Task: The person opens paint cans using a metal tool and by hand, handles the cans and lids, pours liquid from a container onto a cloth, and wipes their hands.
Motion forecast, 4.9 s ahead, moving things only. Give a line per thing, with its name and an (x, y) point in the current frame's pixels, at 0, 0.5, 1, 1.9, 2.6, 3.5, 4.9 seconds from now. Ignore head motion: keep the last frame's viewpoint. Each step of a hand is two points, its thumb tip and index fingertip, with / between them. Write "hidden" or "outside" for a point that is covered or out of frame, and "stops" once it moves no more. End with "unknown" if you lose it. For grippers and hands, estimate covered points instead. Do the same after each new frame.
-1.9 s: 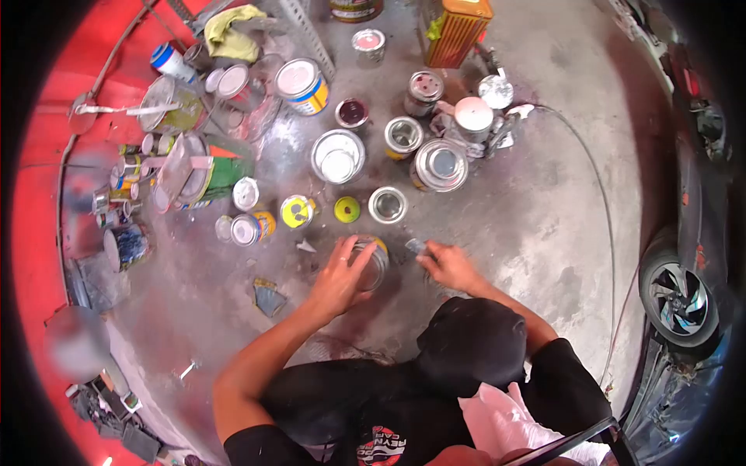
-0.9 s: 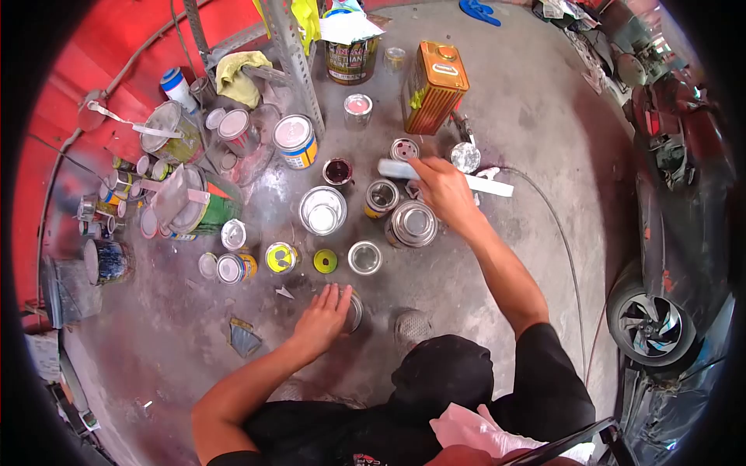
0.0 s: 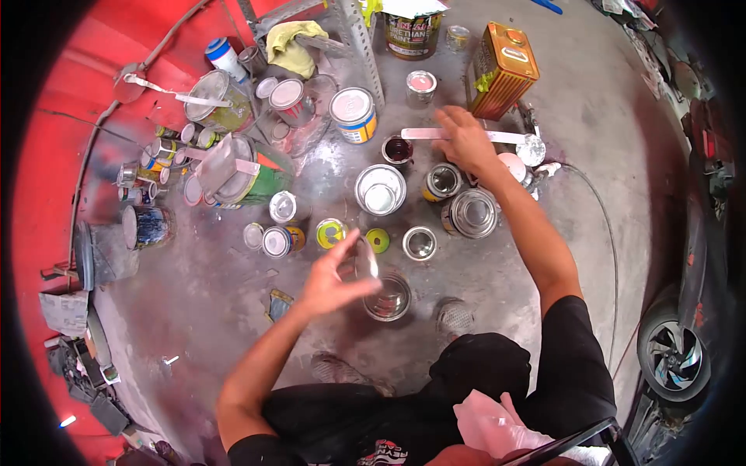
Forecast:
round metal can lid: (366, 263) (323, 281) (339, 289) (343, 296) stops
small silver measuring tin: (379, 197) (379, 197) (379, 198) (375, 275) (411, 238) (382, 275) (328, 289)
left hand: (374, 280)/(356, 226) (304, 253)/(332, 266) (327, 257)/(315, 263) (315, 232)/(371, 249) (360, 273)/(358, 236) (359, 260)/(377, 256) (301, 260)/(330, 274)
right hand: (437, 139)/(438, 110) (388, 226)/(376, 179) (388, 215)/(376, 174) (392, 292)/(357, 233) (413, 267)/(408, 190) (393, 301)/(369, 241) (386, 318)/(390, 269)

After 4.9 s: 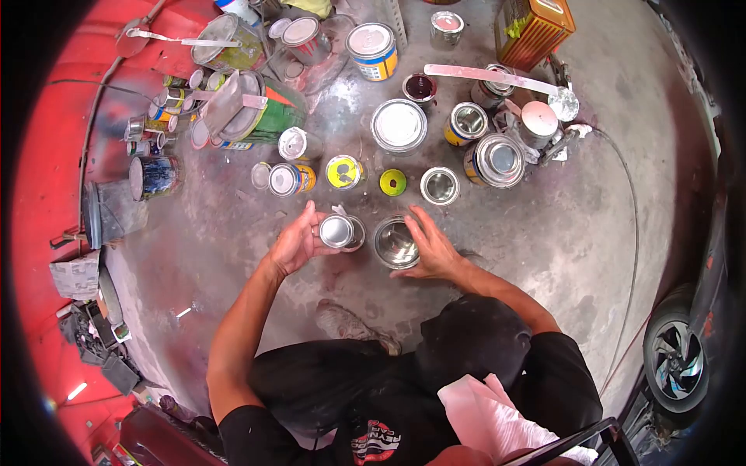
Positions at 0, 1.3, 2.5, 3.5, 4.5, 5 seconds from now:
large yellow and blue paint can: (397, 242) (392, 222) (376, 110) (364, 119) (362, 112) (360, 102)
small silver measuring tin: (336, 231) (337, 225) (346, 164) (347, 157) (361, 154) (357, 161)
left hand: (308, 197)/(339, 214) (312, 194)/(342, 206) (318, 149)/(343, 144) (291, 136)/(349, 138) (304, 130)/(366, 134) (317, 139)/(357, 142)
right hand: (398, 267)/(405, 212) (401, 258)/(377, 181) (399, 144)/(360, 72) (400, 152)/(337, 81) (402, 140)/(335, 76) (387, 144)/(348, 49)

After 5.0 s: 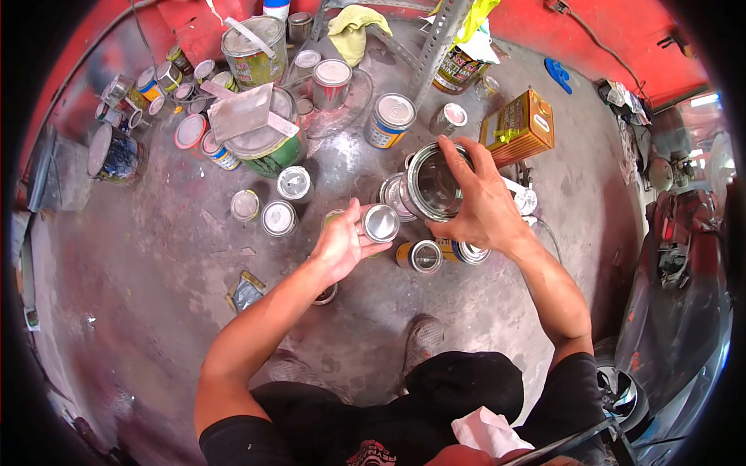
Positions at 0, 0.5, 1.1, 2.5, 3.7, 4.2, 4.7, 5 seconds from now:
large yellow and blue paint can: (439, 182) (458, 246) (465, 302) (399, 304) stops
small silver measuring tin: (381, 223) (362, 248) (346, 275) (361, 271) (328, 239) (330, 231) stops
left hand: (354, 192)/(380, 205) (347, 236)/(360, 227) (343, 264)/(348, 260) (354, 261)/(364, 257) (317, 231)/(319, 226) (320, 224)/(318, 220) (324, 218)/(321, 218) (298, 214)/(309, 223)
right hand: (438, 220)/(443, 134) (459, 280)/(477, 200) (464, 329)/(488, 267) (404, 331)/(400, 288) (427, 282)/(439, 259) (430, 284)/(444, 259) stops

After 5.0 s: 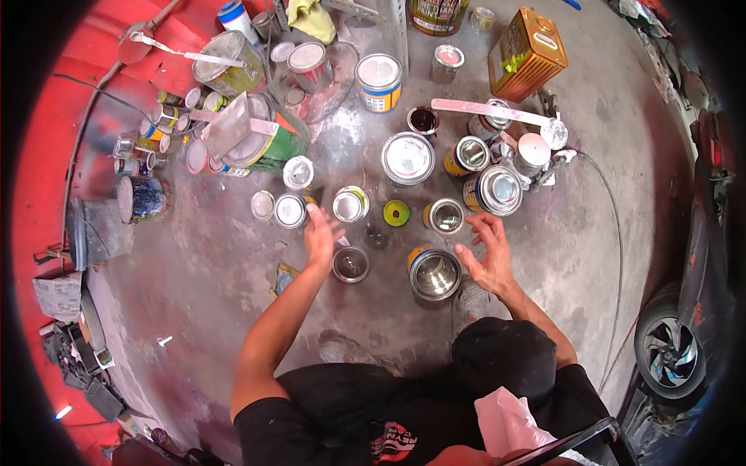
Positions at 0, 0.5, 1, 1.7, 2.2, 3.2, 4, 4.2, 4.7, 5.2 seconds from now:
large yellow and blue paint can: (434, 273) (434, 273) (434, 273) (434, 273) (434, 273) (434, 273) (421, 277) (384, 285) (321, 279) (330, 275)
round metal can lid: (350, 264) (352, 265) (354, 266) (352, 287) (438, 278) hidden (415, 284) (376, 296) (313, 285) (324, 279)
left hand: (308, 202)/(326, 206) (361, 275)/(366, 238) (359, 263)/(369, 241) (341, 280)/(348, 268) (415, 296)/(429, 289) (319, 269)/(318, 252) (239, 273)/(215, 251) (262, 319)/(240, 290) (259, 319)/(242, 288) (308, 307)/(289, 262)
right hand: (456, 245)/(467, 216) (461, 245)/(471, 214) (474, 243)/(486, 216) (487, 238)/(499, 215) (487, 244)/(501, 221) (405, 282)/(405, 263) (435, 297)/(387, 268) (409, 306)/(348, 281) (344, 300)/(292, 284) (562, 170)/(563, 163)

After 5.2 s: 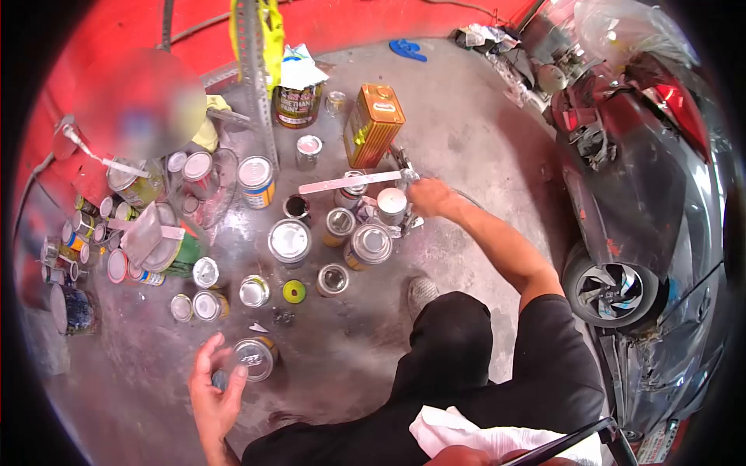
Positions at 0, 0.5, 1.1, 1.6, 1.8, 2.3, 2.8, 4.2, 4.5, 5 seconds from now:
small silver measuring tin: (252, 292) (252, 292) (252, 292) (252, 292) (252, 292) (252, 292) (252, 292) (280, 252) (290, 239) (289, 240)
small open yellow-labelled can: (332, 280) (332, 280) (332, 280) (332, 280) (332, 280) (332, 280) (333, 281) (343, 212) (349, 197) (321, 198)
spray gun with pink-white cup: (393, 207) (389, 221) (457, 223) (417, 210) (404, 214) (409, 200) (409, 200) (409, 200) (409, 200) hidden
pink-stained white rag: (367, 210) (367, 210) (401, 227) (412, 228) (397, 243) (381, 285) stops
left hand: (241, 365)/(217, 332) (419, 243)/(412, 228) (418, 247)/(415, 247) (439, 253)/(436, 249) (415, 273)/(412, 270) (404, 325)/(382, 300) (247, 334)/(219, 329) (289, 264)/(260, 220) (300, 254)/(266, 212) (298, 287)/(270, 270)
right hand: (416, 206)/(415, 200) (422, 221)/(414, 218) (475, 226)/(468, 222) (439, 218)/(434, 215) (429, 223)/(423, 218) (429, 214)/(424, 201) (350, 284)/(317, 257) (342, 234)/(332, 186) (345, 215)/(338, 169) (328, 212)/(307, 172)

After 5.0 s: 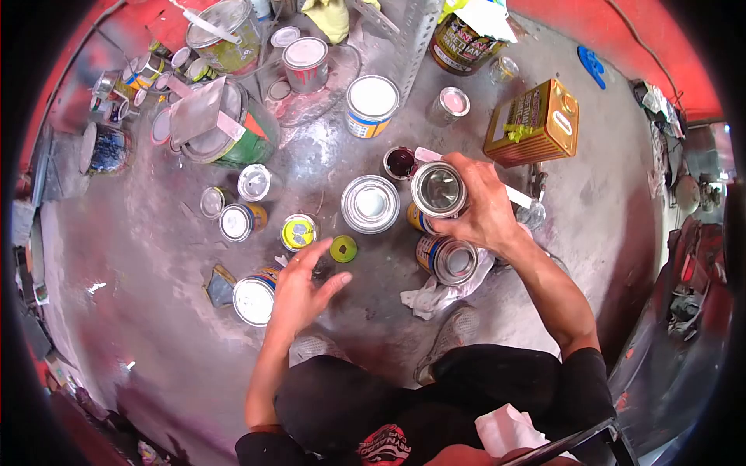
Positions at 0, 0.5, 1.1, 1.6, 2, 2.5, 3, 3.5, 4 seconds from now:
small open yellow-labelled can: (439, 191) (410, 191) (385, 199) (379, 199) (375, 200) (371, 201) (364, 202) (357, 203) (346, 209)
left hand: (348, 277)/(327, 236) (344, 294)/(329, 254) (338, 292)/(322, 254) stops
right hand: (437, 215)/(444, 154) (421, 212)/(414, 153) (407, 214)/(391, 158) (405, 218)/(385, 164) (403, 217)/(380, 165) (403, 217)/(378, 166) unknown

